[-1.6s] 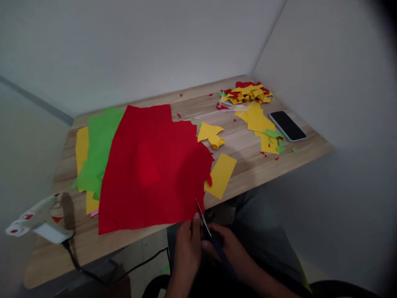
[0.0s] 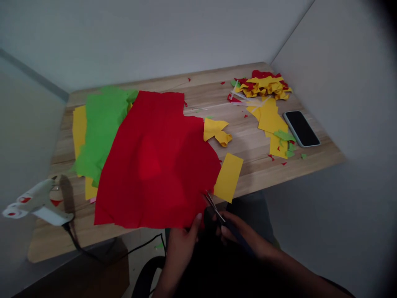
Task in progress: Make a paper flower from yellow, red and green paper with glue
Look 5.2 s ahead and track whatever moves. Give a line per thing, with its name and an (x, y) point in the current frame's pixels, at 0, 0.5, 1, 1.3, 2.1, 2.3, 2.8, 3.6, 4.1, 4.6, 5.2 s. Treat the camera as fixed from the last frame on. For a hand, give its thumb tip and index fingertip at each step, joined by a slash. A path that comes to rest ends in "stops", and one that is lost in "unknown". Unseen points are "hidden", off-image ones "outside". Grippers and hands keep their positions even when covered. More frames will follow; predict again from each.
dark-handled scissors: (226, 223) (227, 223) (219, 230) (217, 226) (208, 222) (207, 219) (205, 217) (203, 215) (201, 213) (201, 215) (219, 204)
left hand: (200, 214)/(196, 229) (194, 240)/(189, 254) (197, 199)/(195, 177) (197, 199)/(194, 176) (188, 195)/(190, 175) (187, 195)/(189, 176) (186, 195)/(190, 177) (189, 199)/(194, 193) (188, 199)/(193, 195) (187, 198)/(193, 194) (191, 198)/(197, 191)
right hand: (217, 230)/(213, 225) (215, 229)/(219, 215) (214, 240)/(209, 232) (208, 229)/(205, 227) (206, 227)/(203, 217) (203, 223)/(201, 217) (197, 218)/(205, 217) (198, 216)/(202, 217) (196, 216)/(201, 217) (195, 219)/(201, 220) (220, 222)/(222, 201)

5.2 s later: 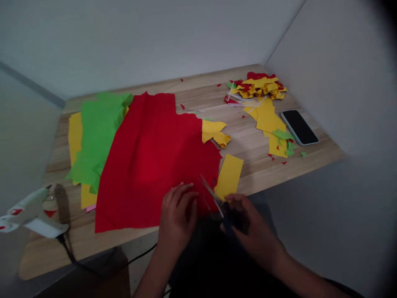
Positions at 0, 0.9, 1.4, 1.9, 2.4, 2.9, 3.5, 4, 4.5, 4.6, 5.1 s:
dark-handled scissors: (220, 207) (186, 150) (215, 126) (246, 129) (242, 131) (248, 127) (242, 227) (227, 248) (217, 242) (221, 248) (227, 239)
small red paper piece: hidden (215, 219) (184, 196) (196, 160) (197, 153) hidden hidden hidden hidden hidden hidden
left hand: (192, 202)/(197, 194) (200, 213)/(208, 213) (178, 192)/(176, 195) (201, 160)/(185, 148) (203, 157)/(187, 145) (175, 176)/(168, 166) (196, 194)/(194, 175) (193, 185)/(191, 169) stops
right hand: (223, 226)/(224, 204) (186, 153)/(183, 149) (215, 130)/(212, 128) (247, 137)/(249, 126) (245, 137)/(247, 127) (248, 136)/(253, 124) (244, 241)/(229, 220) (225, 259)/(215, 247) (209, 251)/(208, 237) (213, 259)/(212, 240) (220, 248)/(214, 237)

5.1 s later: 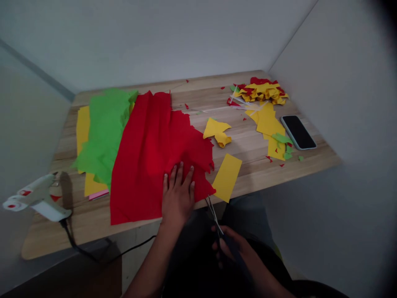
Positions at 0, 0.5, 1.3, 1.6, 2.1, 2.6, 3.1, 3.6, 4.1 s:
dark-handled scissors: (221, 233) (207, 223) (231, 221) (223, 222) (226, 215) (223, 218) (213, 212) (219, 229) (204, 218)
left hand: (191, 182)/(192, 167) (185, 183)/(188, 166) (184, 192)/(188, 179) (186, 196)/(189, 178) (195, 202)/(190, 177) (194, 204)/(190, 177) (195, 202)/(188, 176) (187, 186)/(186, 169) (186, 188)/(185, 170)
right hand: (215, 239)/(209, 231) (198, 226)/(200, 219) (224, 232)/(220, 223) (214, 230)/(212, 223) (218, 223)/(216, 220) (214, 224)/(212, 221) (206, 219)/(206, 221) (215, 235)/(209, 232) (197, 221)/(195, 221)

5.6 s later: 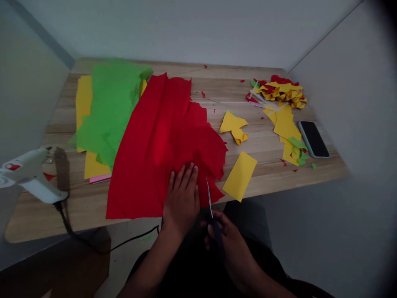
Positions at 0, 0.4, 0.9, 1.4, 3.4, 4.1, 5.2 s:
dark-handled scissors: (213, 219) (214, 217) (214, 209) (212, 211) (284, 174) (270, 146) (280, 132)
large red paper sheet: (166, 150) (165, 151) (165, 150) (165, 149) (182, 149) stops
small red paper piece: hidden hidden hidden hidden (202, 214) hidden (242, 111)
left hand: (194, 187)/(197, 167) (194, 187)/(197, 168) (194, 186)/(197, 167) (194, 186)/(197, 167) (193, 207)/(198, 203) (236, 235)/(241, 233) (225, 110)/(220, 103)
right hand: (205, 224)/(207, 216) (215, 223)/(209, 214) (214, 214)/(210, 214) (208, 213)/(209, 215) (283, 185)/(289, 171) (275, 151)/(280, 143) (246, 102)/(241, 104)

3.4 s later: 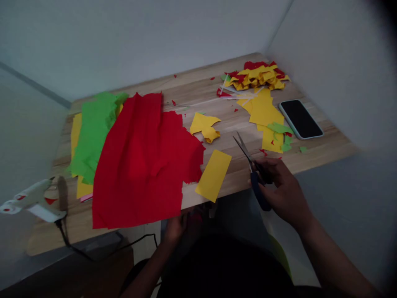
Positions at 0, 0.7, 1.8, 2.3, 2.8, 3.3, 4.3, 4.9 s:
dark-handled scissors: (254, 168) (246, 138) (256, 122) stops
small red paper piece: (195, 219) hidden (205, 110) (203, 115) (203, 116) (194, 107) (206, 107) (212, 109)
left hand: (185, 212)/(191, 208) (213, 238)/(220, 236) (188, 115)/(183, 109) (191, 123)/(195, 114) (196, 120)/(194, 113) (193, 111)/(194, 118) (147, 160)/(146, 163) (168, 146)/(165, 151)
right hand: (250, 180)/(257, 164) (249, 144)/(254, 133) (205, 101)/(203, 104) (204, 108)/(201, 102) (204, 107)/(201, 102) (202, 101)/(202, 97) (208, 104)/(208, 98) (213, 99)/(212, 97)

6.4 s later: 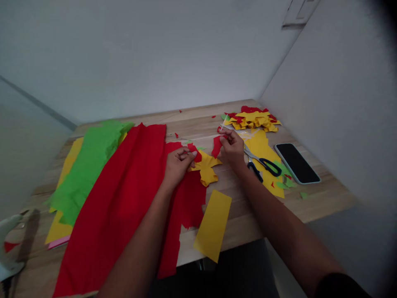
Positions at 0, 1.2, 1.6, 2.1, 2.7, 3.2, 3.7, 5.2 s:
large red paper sheet: (128, 207) (128, 207) (131, 211) (122, 222) (126, 205) stops
small red paper piece: (195, 152) (190, 157) (202, 140) (196, 151) stops
small red paper piece: (216, 147) (224, 148) (223, 149) (222, 149) (220, 150) (221, 139) (208, 150) (208, 151)
left hand: (198, 153)/(191, 155) (195, 158)/(194, 141) (179, 173)/(175, 161) (173, 167)/(172, 162) (199, 161)/(199, 161) (198, 164)/(200, 161) (197, 164)/(200, 161) (202, 169)/(206, 162)
right hand: (219, 137)/(220, 135) (198, 158)/(192, 154) (203, 146)/(202, 148) (199, 154)/(200, 157) (226, 142)/(223, 138) (218, 137)/(218, 136) (208, 151)/(205, 145) (217, 148)/(209, 148)

